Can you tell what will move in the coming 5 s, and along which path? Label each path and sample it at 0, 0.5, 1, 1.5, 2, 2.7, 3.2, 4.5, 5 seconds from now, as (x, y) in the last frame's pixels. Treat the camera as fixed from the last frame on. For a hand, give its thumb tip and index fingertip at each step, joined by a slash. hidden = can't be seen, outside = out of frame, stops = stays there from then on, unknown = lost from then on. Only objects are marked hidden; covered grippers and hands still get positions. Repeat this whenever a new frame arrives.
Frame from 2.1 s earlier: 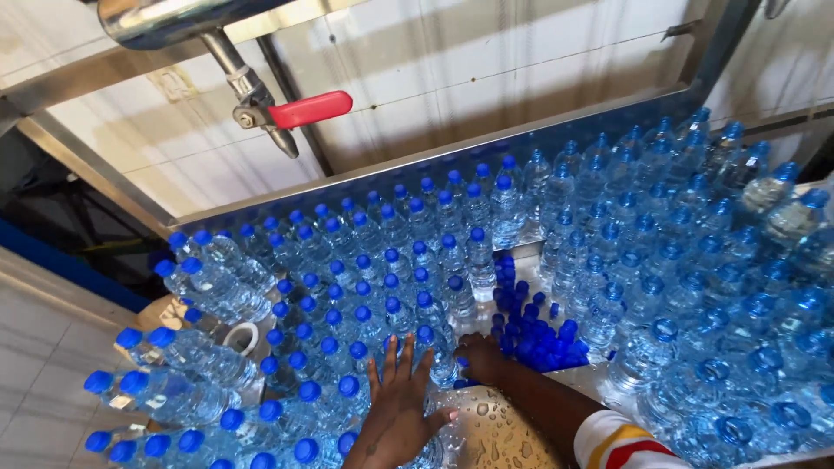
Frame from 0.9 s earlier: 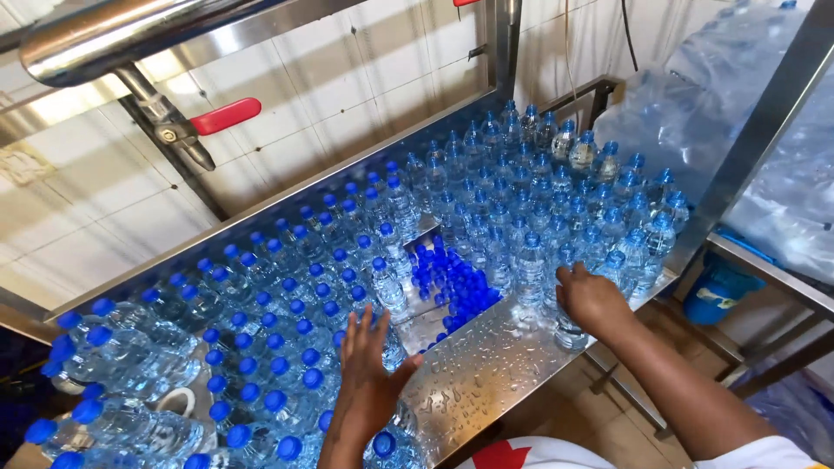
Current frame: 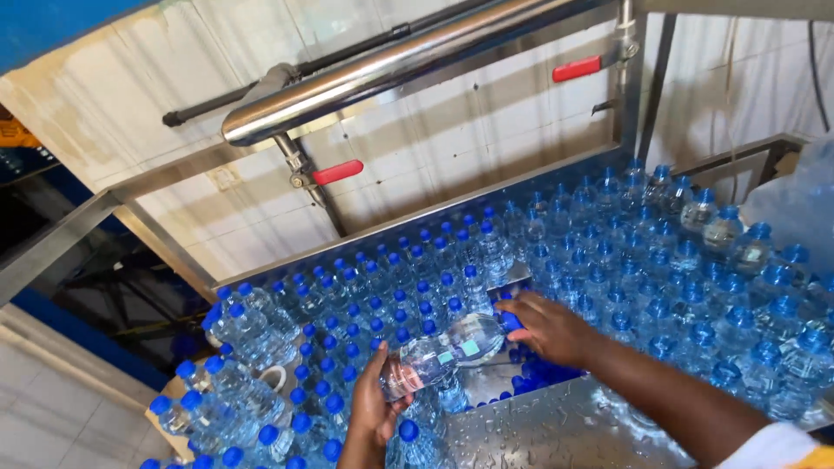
clear water bottle with blue cap: (443, 353) (472, 354) (470, 321) (464, 325) stops
clear water bottle with blue cap: hidden hidden hidden hidden hidden hidden (640, 382) (435, 357) (451, 362)
left hand: (384, 344)/(404, 353) (475, 400)/(453, 360) (439, 395)/(465, 363) (454, 417)/(426, 367) (464, 420)/(437, 371) (478, 410)/(453, 360) (488, 408)/(464, 357) (380, 356)/(386, 364) (446, 406)/(420, 361)
right hand: (513, 339)/(496, 306) (500, 314)/(495, 331) (505, 276)/(501, 296) (451, 322)/(461, 328) (460, 402)/(460, 406) (526, 364)/(519, 361) (648, 340)/(658, 346) (491, 307)/(486, 332) (494, 295)/(485, 323)

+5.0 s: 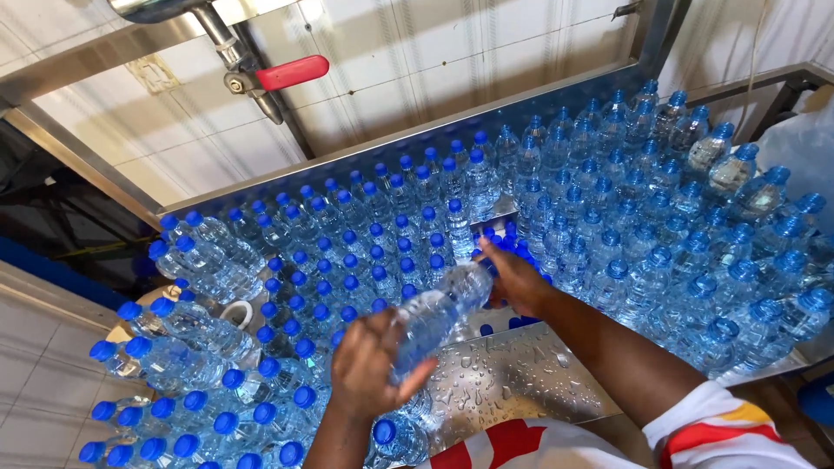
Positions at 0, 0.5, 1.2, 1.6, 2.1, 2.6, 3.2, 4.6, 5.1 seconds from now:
clear water bottle with blue cap: (437, 313) (455, 308) (453, 315) stops
clear water bottle with blue cap: hidden hidden (601, 301) (601, 301) (601, 301) (602, 294) (605, 302) (456, 292) (479, 259)
left hand: (430, 359)/(402, 312) (429, 366)/(401, 320) (441, 375)/(414, 325) (455, 362)/(435, 308) (456, 371)/(435, 314) (478, 366)/(459, 304) (491, 355)/(466, 296) (384, 286)/(394, 296) (484, 313)/(452, 262)
right hand: (485, 237)/(472, 266) (440, 292)/(448, 288) (472, 296)/(469, 295) (504, 299)/(501, 298) (497, 319)/(492, 313) (603, 243)/(610, 242) (601, 277)/(601, 280) (534, 244)/(535, 267) (502, 255)/(488, 253)

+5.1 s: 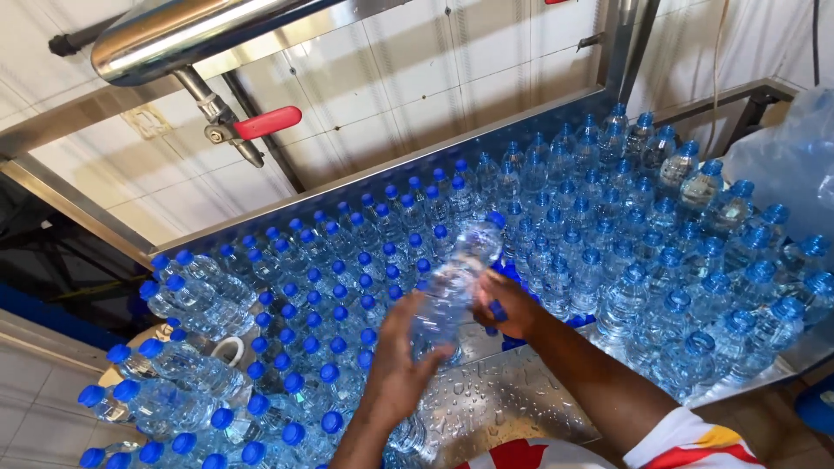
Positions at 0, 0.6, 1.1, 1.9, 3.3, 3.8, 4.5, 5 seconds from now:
clear water bottle with blue cap: hidden hidden (555, 279) (559, 287) (419, 328) (422, 315) (479, 287) (462, 301)
left hand: (457, 338)/(428, 288) (440, 381)/(414, 323) (450, 368)/(429, 329) (454, 383)/(440, 325) (363, 310)/(370, 310) (356, 304)/(366, 324) (456, 350)/(425, 311) (461, 324)/(447, 286)
right hand: (482, 277)/(468, 276) (452, 280)/(464, 264) (441, 284)/(461, 254) (570, 267)/(557, 241) (481, 318)/(468, 290) (500, 263)/(489, 280) (465, 293)/(486, 257) (474, 327)/(474, 299)

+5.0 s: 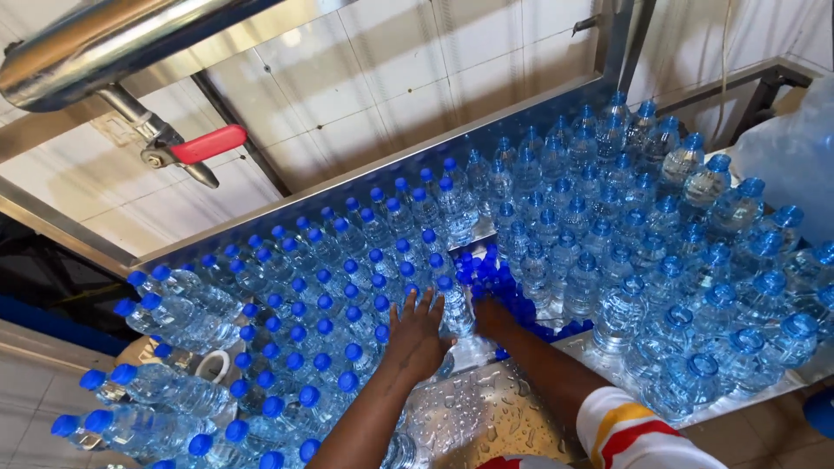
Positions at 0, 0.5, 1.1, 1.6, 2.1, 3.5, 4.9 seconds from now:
clear water bottle with blue cap: hidden hidden (539, 286) (438, 331) (417, 337) (464, 345) (464, 334)
clear water bottle with blue cap: hidden hidden hidden hidden hidden (618, 318) (666, 387)
left hand: (454, 340)/(440, 299) (462, 352)/(448, 304) (451, 374)/(432, 322) (363, 314)/(398, 318) (355, 333)/(371, 339) (429, 398)/(415, 344) (474, 432)/(471, 365)
right hand: (473, 332)/(472, 302) (492, 296)/(507, 291) (537, 253)/(532, 244) (499, 288)/(480, 282) (487, 289)/(475, 281) (443, 331)/(446, 311) (656, 359)/(667, 362)

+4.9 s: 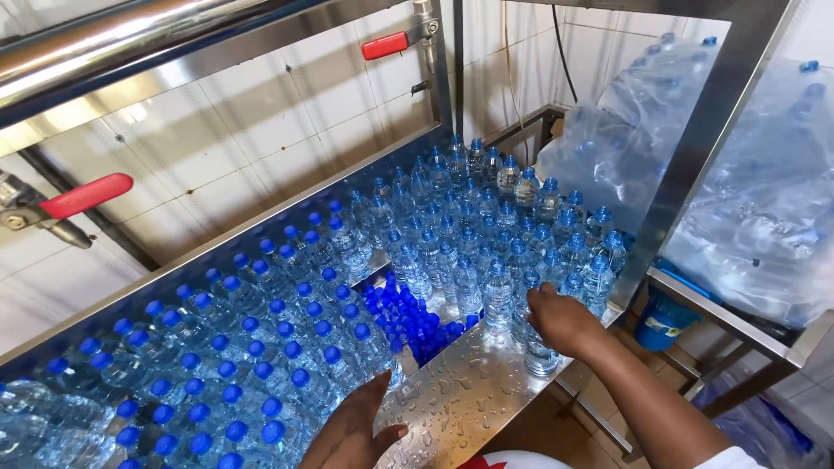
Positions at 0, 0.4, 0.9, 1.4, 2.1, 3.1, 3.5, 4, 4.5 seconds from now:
clear water bottle with blue cap: (542, 343) (439, 383) (437, 392) (445, 399) (435, 409) (407, 404) (387, 361) (352, 429) (358, 429)
left hand: (406, 431)/(390, 372) (458, 428)/(408, 356) (462, 393)/(443, 373) (467, 388)/(440, 373) (386, 431)/(396, 420) (328, 422)/(355, 427) (320, 407)/(325, 389) (320, 428)/(299, 407) (337, 408)/(308, 387)
right hand: (527, 318)/(535, 318) (447, 353)/(453, 358) (404, 382)/(387, 384) (416, 385)/(399, 396) (442, 369)/(423, 366) (458, 337)/(455, 336) (435, 349)/(376, 322) (334, 444)/(324, 393) (403, 348)/(398, 349)

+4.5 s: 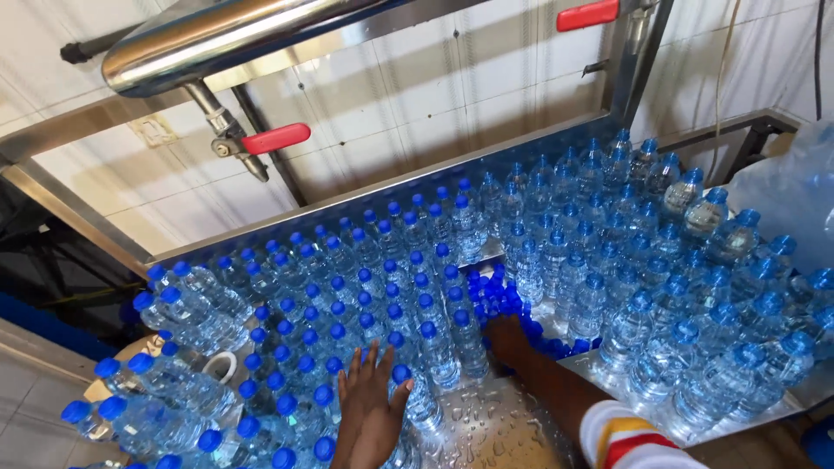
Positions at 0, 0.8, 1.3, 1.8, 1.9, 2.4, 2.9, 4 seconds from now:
clear water bottle with blue cap: (624, 334) (639, 353) (553, 376) (540, 388) stops
left hand: (412, 375)/(391, 345) (515, 369)/(492, 332) (613, 413)/(553, 360) (585, 397)/(542, 372) (585, 399)/(555, 380) (586, 397)/(562, 379) (594, 408)/(533, 355) (594, 403)/(568, 385)
right hand: (486, 338)/(481, 337) (666, 319)/(654, 307) (560, 369)/(567, 358) (521, 367)/(507, 371) (528, 371)/(513, 374) (528, 367)/(514, 373) (529, 365)/(515, 370) (545, 387)/(537, 372)

